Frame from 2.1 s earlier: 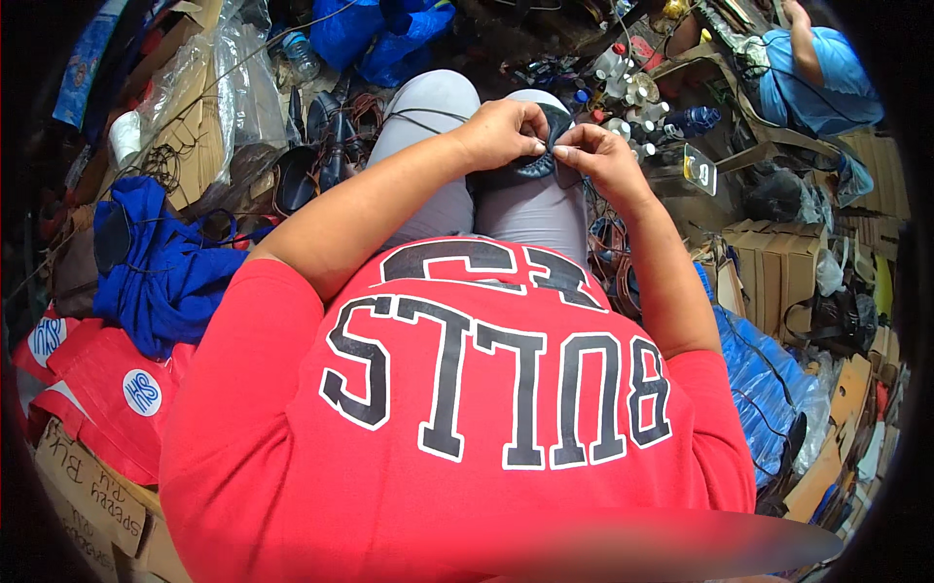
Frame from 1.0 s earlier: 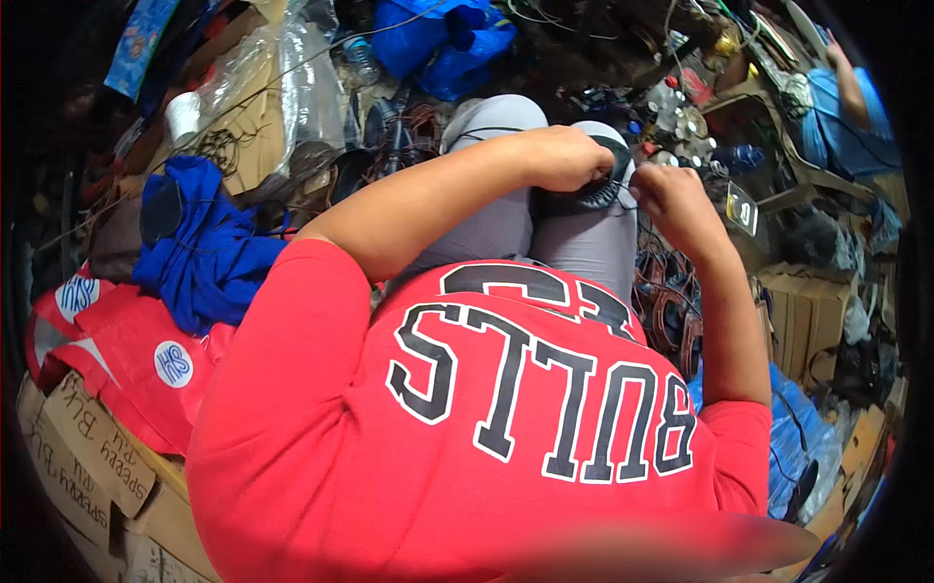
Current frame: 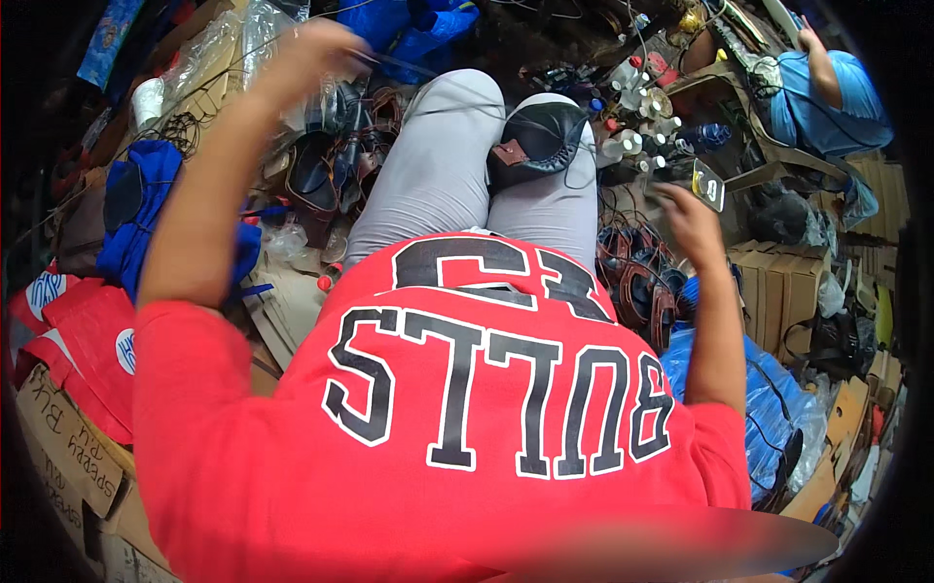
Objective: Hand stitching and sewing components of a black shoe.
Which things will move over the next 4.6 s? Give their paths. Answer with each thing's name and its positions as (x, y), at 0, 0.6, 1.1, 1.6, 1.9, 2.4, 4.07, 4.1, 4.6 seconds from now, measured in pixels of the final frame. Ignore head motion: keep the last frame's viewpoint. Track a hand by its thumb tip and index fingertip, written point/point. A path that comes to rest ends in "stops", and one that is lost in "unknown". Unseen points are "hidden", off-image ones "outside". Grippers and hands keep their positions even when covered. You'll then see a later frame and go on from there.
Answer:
black thread with needles: (547, 131) (571, 153) (569, 148) (576, 151) (575, 155) (576, 120) (582, 170) stops
left hand: (338, 57)/(348, 45) (486, 131)/(501, 119) (465, 93)/(474, 66) (561, 145)/(558, 133) (557, 147)/(565, 142) (553, 136)/(569, 123) (581, 150)/(572, 132) (581, 151)/(572, 133) (567, 135)/(573, 132)
right hand: (675, 211)/(670, 195) (606, 194)/(600, 176) (639, 174)/(634, 156) (590, 155)/(587, 146) (583, 168)/(580, 155) (579, 153)/(570, 147) (587, 178)/(603, 186) (590, 181)/(606, 191) (605, 171)/(596, 155)

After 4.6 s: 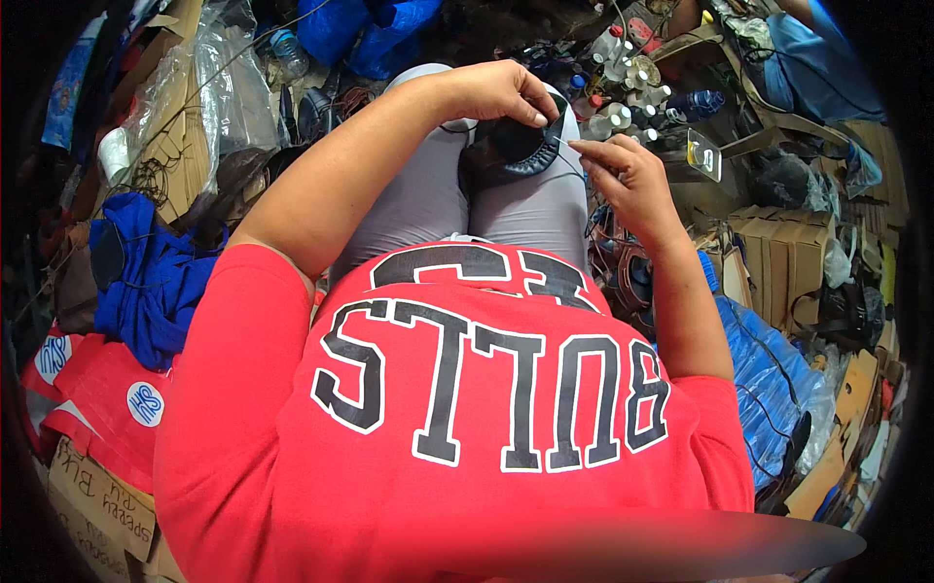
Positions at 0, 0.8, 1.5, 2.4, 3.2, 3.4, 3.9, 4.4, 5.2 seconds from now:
black thread with needles: (566, 162) (559, 140) (527, 144) (547, 136) (550, 133) (554, 141) (571, 136) (528, 125) (544, 126)
left hand: (543, 128)/(552, 122) (547, 131)/(557, 125) (488, 137)/(505, 129) (519, 127)/(537, 124) (512, 129)/(510, 123) (517, 129)/(521, 124) (533, 136)/(531, 130) (430, 118)/(430, 113) (470, 35)/(502, 60)
right hand: (588, 165)/(577, 147) (576, 155)/(562, 141) (565, 171)/(556, 145) (579, 155)/(554, 136) (575, 142)/(581, 140) (571, 160)/(574, 152) (598, 129)/(604, 119) (628, 143)/(627, 140) (579, 127)/(564, 127)

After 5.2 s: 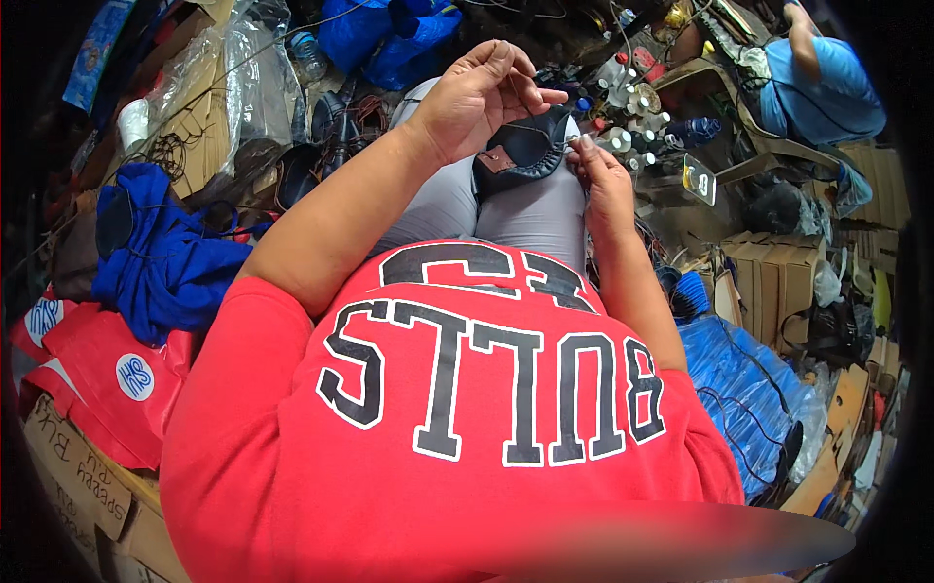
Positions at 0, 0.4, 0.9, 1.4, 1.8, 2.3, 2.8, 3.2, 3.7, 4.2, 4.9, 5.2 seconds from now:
black thread with needles: (555, 137) (557, 142) (562, 148) (499, 118) (544, 143) (528, 140) (567, 154) (558, 149) (550, 131) (540, 145) (550, 146) (548, 144)
left hand: (498, 47)/(524, 72) (495, 66)/(512, 83) (459, 163)/(454, 149) (111, 91)/(108, 88) (485, 137)/(497, 124) (339, 105)/(339, 109) (542, 143)/(542, 123) (544, 142)/(548, 137) (532, 149)/(550, 143) (455, 135)/(443, 125) (493, 55)/(471, 90) (479, 108)/(484, 98)
right hand: (585, 141)/(571, 142) (592, 131)/(583, 133) (691, 150)/(673, 153) (751, 300)/(753, 288) (575, 182)/(570, 168) (643, 180)/(639, 180) (579, 144)/(573, 134) (570, 158)/(567, 150) (572, 149)/(562, 147) (572, 158)/(577, 154) (642, 135)/(634, 164) (619, 152)/(619, 116)

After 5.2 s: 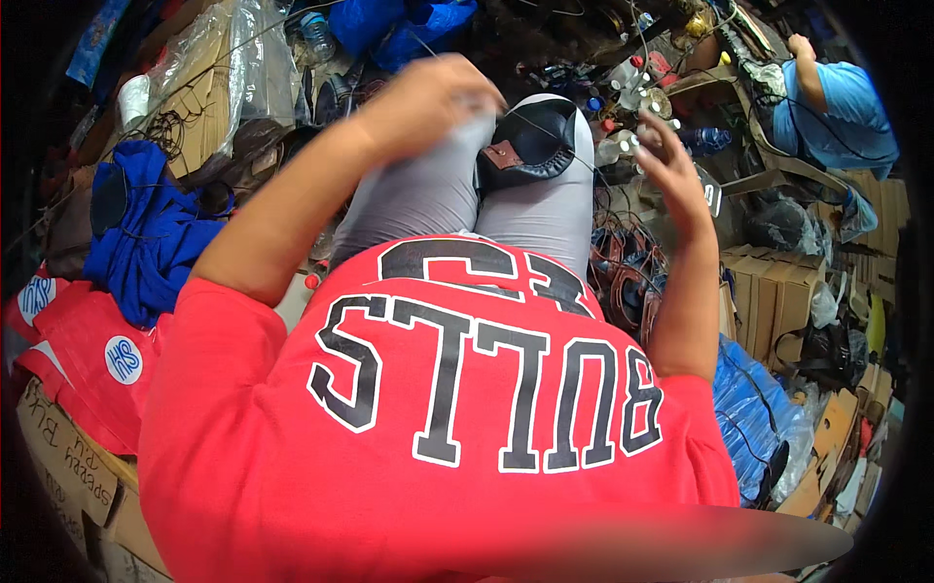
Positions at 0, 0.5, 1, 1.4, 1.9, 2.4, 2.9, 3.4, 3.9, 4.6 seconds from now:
black thread with needles: (558, 143) (572, 178) (569, 174) (583, 168) (573, 163) (569, 155) (557, 146) stops
left hand: (489, 101)/(495, 91) (510, 177)/(523, 162) (567, 160)/(565, 141) (562, 139)/(564, 133) (547, 139)/(565, 137) (557, 142)/(570, 140) (525, 113)/(554, 109) (520, 135)/(539, 130) (515, 131)/(534, 131) (521, 144)/(539, 139)
right hand: (629, 157)/(632, 120) (559, 145)/(562, 156) (572, 181)/(585, 201) (610, 185)/(604, 165) (594, 173)/(585, 157) (587, 167)/(576, 152) (575, 171)/(571, 154) (584, 173)/(568, 153) (591, 167)/(570, 150) (573, 170)/(561, 150)

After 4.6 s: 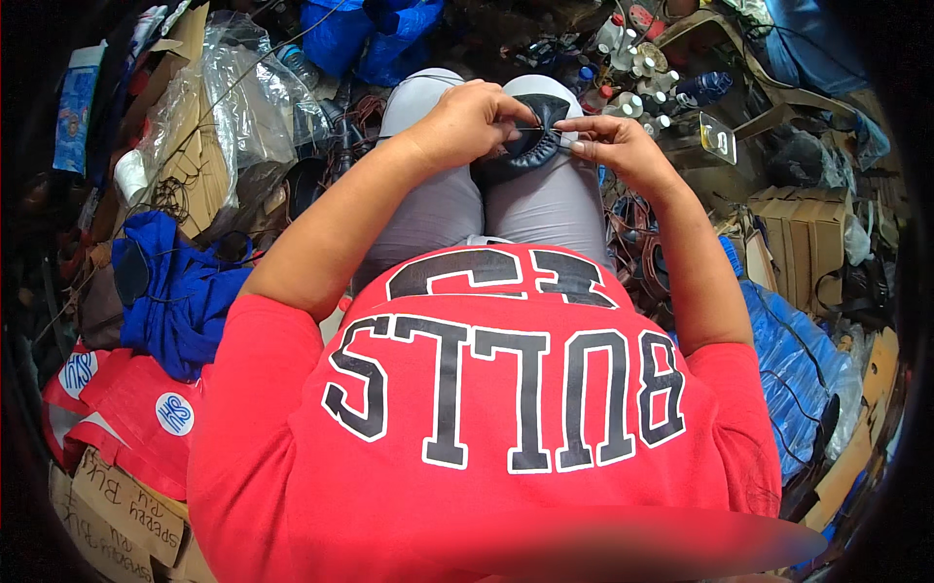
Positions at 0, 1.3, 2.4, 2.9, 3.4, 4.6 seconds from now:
black thread with needles: (544, 130) (570, 135) (516, 121) (550, 129) (550, 126) (560, 132)
left hand: (514, 134)/(532, 125) (533, 126)/(533, 119) (133, 124)/(133, 113) (437, 134)/(456, 111) (450, 131)/(455, 101) (543, 127)/(544, 122)
right hand: (573, 149)/(556, 131) (596, 123)/(596, 115) (748, 204)/(746, 192) (601, 166)/(594, 149) (650, 156)/(660, 173) (571, 138)/(568, 130)

